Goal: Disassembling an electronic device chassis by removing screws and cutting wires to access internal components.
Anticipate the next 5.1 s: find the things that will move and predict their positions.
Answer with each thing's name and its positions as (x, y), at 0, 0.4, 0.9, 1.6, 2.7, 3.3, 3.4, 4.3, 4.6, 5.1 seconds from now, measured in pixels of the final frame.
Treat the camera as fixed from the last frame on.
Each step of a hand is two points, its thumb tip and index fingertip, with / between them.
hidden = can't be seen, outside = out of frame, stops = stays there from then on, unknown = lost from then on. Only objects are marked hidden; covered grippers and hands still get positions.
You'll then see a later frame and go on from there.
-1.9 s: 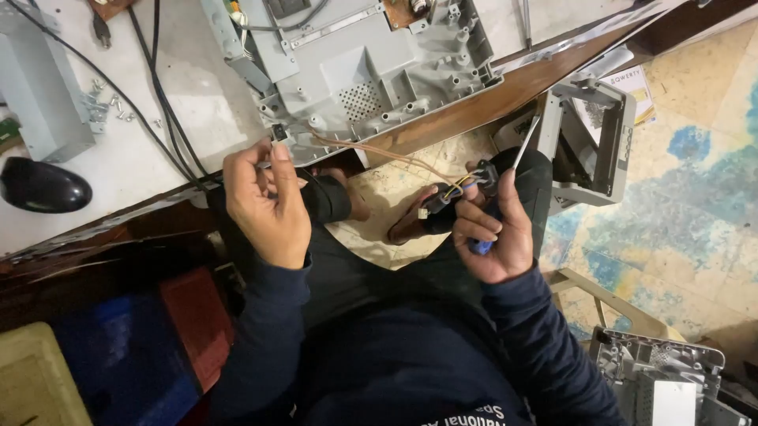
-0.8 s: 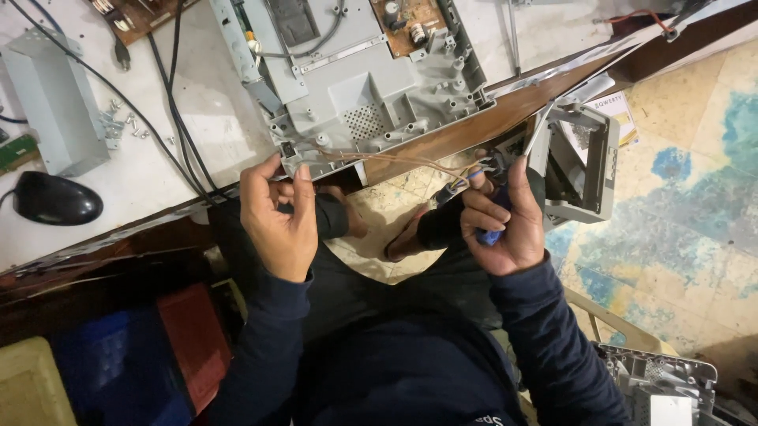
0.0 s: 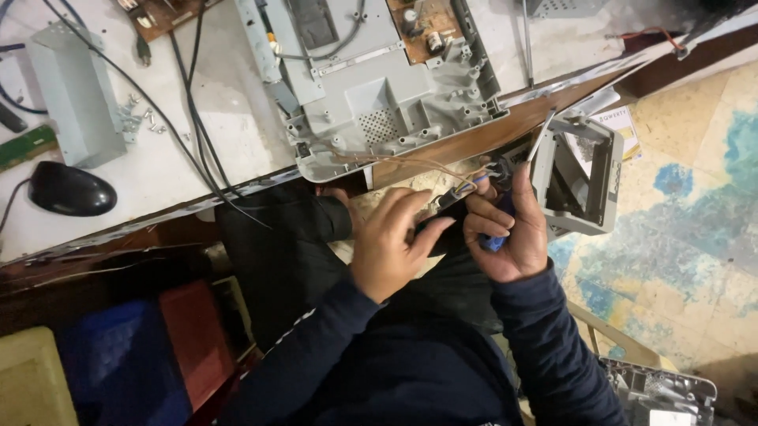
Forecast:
blue-handled screwdriver: (518, 187) (512, 183) (508, 165) (476, 201) (487, 212) (478, 210) (481, 212) (494, 205) (503, 201) (515, 209)
wire harness with black power socket: (471, 186) (459, 185) (440, 190) (446, 193) (444, 203) (442, 200) (444, 201) (455, 197) (466, 191) (475, 198)
left hand: (448, 218)/(430, 193) (438, 207)/(432, 205) (405, 215)/(407, 225) (423, 222)/(424, 235) (416, 225)/(421, 227) (415, 224)/(418, 232) (414, 232)/(417, 239) (424, 227)/(425, 226) (386, 216)/(395, 199) (448, 194)/(452, 195)
right hand: (526, 169)/(486, 178) (517, 170)/(483, 182) (500, 161)/(467, 149) (446, 214)/(423, 203) (441, 214)/(425, 208) (441, 212)/(421, 207) (442, 212)/(422, 209) (450, 208)/(432, 204) (467, 199)/(446, 193) (466, 213)/(460, 207)

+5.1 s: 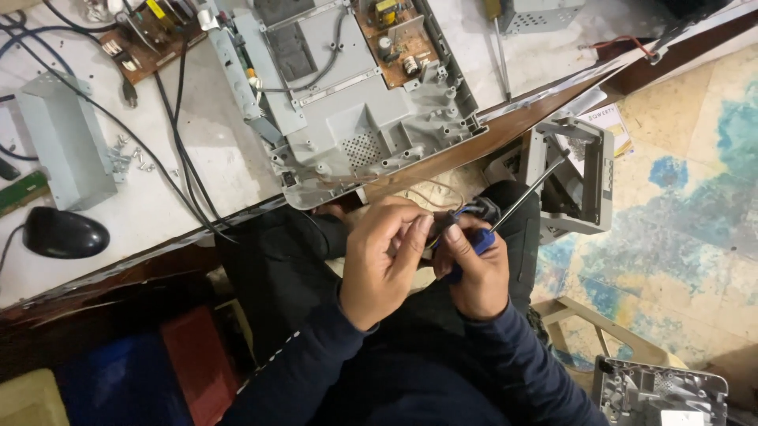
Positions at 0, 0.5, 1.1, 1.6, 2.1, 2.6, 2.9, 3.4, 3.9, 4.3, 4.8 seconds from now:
gray plastic device chassis: (346, 89) (346, 89) (346, 89) (346, 89) (346, 89) (341, 66) (358, 84) (340, 54) (329, 55) stops
blue-handled screwdriver: (500, 221) (487, 211) (495, 205) (502, 142) (352, 26) (491, 190) (507, 154) (546, 88) (519, 236) (445, 229) (429, 235)
wire harness with black power socket: (454, 218) (448, 207) (454, 202) (482, 105) (344, 33) (333, 26) stops
left hand: (426, 216)/(431, 216) (430, 247)/(424, 237) (436, 247)/(445, 255) (376, 254)/(383, 239) (286, 221)/(287, 208) (283, 200)/(273, 189) (340, 228)/(311, 204) (435, 161)/(424, 157) (430, 189)/(422, 173) (408, 210)/(410, 224) (396, 224)/(376, 249)
right hand: (452, 228)/(446, 221) (459, 214)/(431, 209) (462, 208)/(436, 209) (465, 147)/(463, 156) (353, 38)/(347, 18) (471, 176)/(473, 154) (466, 157)/(469, 142) (499, 83)/(500, 74) (488, 234)/(481, 244) (454, 224)/(436, 223) (423, 230)/(408, 254)

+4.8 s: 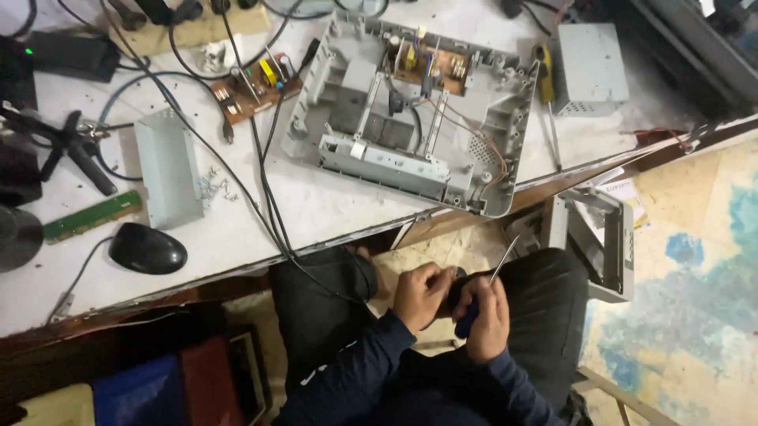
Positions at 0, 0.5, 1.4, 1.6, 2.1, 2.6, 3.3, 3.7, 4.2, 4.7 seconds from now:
blue-handled screwdriver: (489, 284) (481, 287) (462, 289) (462, 291) (462, 291) (467, 287) stops
left hand: (454, 270)/(433, 293) (446, 261)/(443, 278) (450, 271)/(442, 245) (458, 270)/(447, 250) (450, 272)/(441, 254) (459, 271)/(446, 253) stops
right hand: (483, 278)/(467, 300) (472, 281)/(464, 302) (451, 285)/(443, 291) (455, 287)/(450, 303) (449, 287)/(448, 308) (453, 286)/(452, 307) (450, 285)/(452, 305) (451, 285)/(439, 282) (453, 289)/(454, 306) (452, 288)/(454, 304)

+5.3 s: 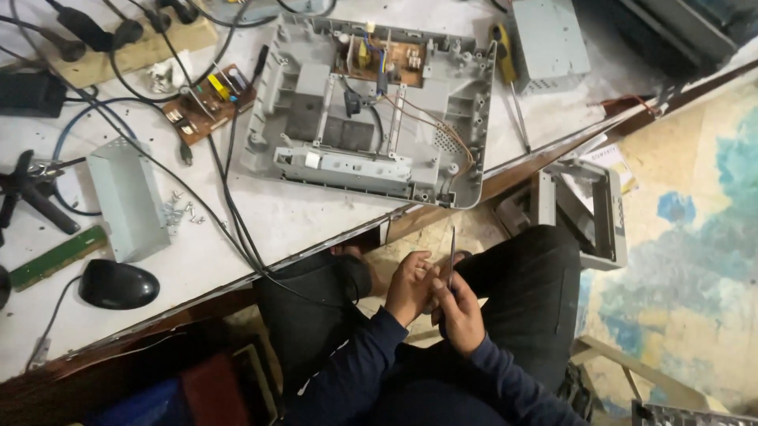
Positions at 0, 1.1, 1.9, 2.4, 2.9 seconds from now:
blue-handled screwdriver: (449, 284) (461, 282) (560, 183) (569, 142) (556, 118)
left hand: (438, 266)/(431, 256) (444, 206)/(451, 186) (446, 206)/(447, 186) stops
right hand: (436, 282)/(427, 286) (465, 268)/(448, 250) (570, 190)/(520, 182) (492, 189)/(499, 198) (491, 166)/(490, 181)

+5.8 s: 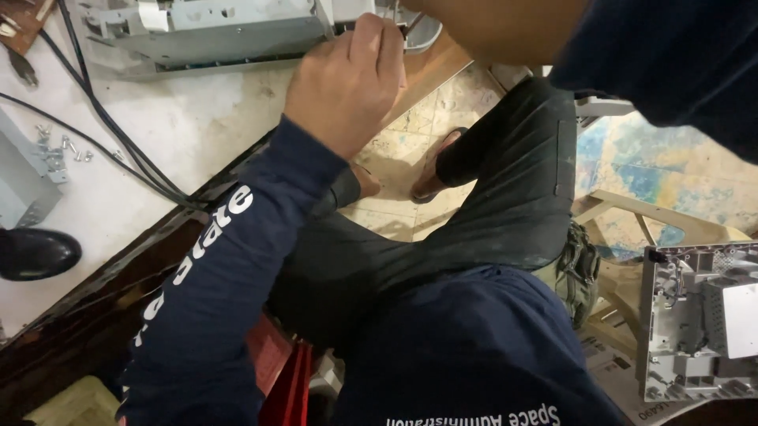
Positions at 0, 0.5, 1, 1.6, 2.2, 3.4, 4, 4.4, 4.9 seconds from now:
blue-handled screwdriver: hidden hidden (413, 125) (407, 107) (408, 104) (418, 117) (426, 101) (424, 84) (424, 95)
left hand: (382, 44)/(383, 34) (367, 31)/(389, 29) (368, 45)/(377, 50) (359, 40)/(366, 50) (350, 33)/(361, 41) (349, 31)/(358, 40) (358, 22)/(362, 31) (367, 9)/(360, 14) (364, 13)/(362, 14)

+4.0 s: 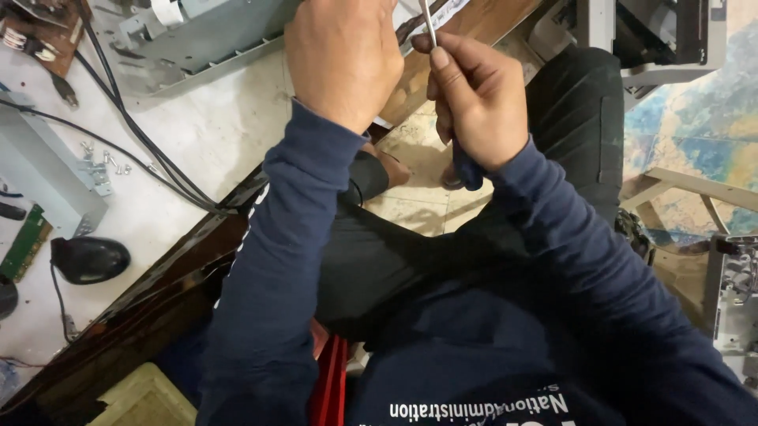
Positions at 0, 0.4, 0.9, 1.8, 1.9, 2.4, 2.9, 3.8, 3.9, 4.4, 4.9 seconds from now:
blue-handled screwdriver: (448, 89) (445, 70) (445, 82) (443, 100) (446, 103) (446, 94) (453, 131) (472, 185) (461, 186) (474, 139) (469, 104)
left hand: (371, 7)/(375, 16) outside outside outside outside outside outside (443, 111)/(442, 102) (425, 107)/(426, 103) (324, 17)/(304, 9) outside
right hand: (437, 54)/(418, 43) (443, 51)/(432, 31) (437, 53)/(420, 28) (435, 47)/(405, 43) (433, 46)/(407, 42) (437, 41)/(406, 34) (449, 92)/(420, 68) (470, 169)/(428, 164) (468, 182)/(425, 184) (488, 149)/(468, 150) (480, 116)/(460, 87)

